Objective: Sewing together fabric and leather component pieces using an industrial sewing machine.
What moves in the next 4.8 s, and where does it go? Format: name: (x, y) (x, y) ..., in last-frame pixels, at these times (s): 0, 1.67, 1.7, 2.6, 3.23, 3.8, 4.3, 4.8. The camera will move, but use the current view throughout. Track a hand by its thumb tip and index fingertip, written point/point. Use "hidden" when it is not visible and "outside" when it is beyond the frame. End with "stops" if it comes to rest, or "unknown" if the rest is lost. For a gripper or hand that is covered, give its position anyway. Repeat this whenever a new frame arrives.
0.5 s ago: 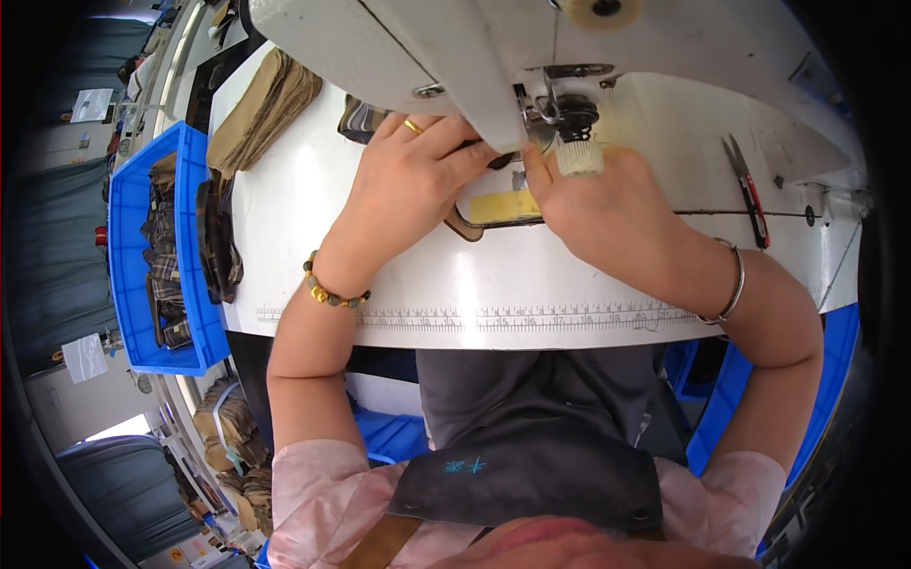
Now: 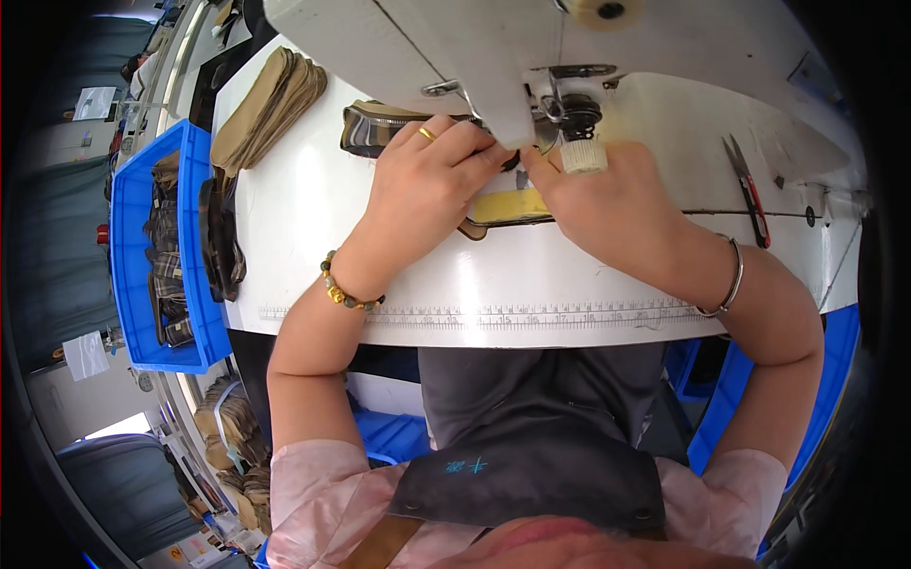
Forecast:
plaid zippered pouch with tan lining: (413, 131) (395, 155) (390, 167) (482, 331) (472, 377) (490, 373) (498, 375) (513, 389)
left hand: (473, 178)/(499, 155) (453, 185)/(469, 160) (449, 202)/(464, 176) (380, 311)/(380, 271) (395, 357)/(372, 329) (423, 370)/(395, 321) (453, 378)/(414, 334) (490, 378)/(494, 361)
right hand: (559, 192)/(560, 191) (564, 188)/(565, 189) (562, 192)/(561, 192) (591, 314)/(570, 291) (550, 356)/(554, 305) (577, 332)/(563, 313) (581, 332)/(573, 306) (541, 387)/(529, 344)

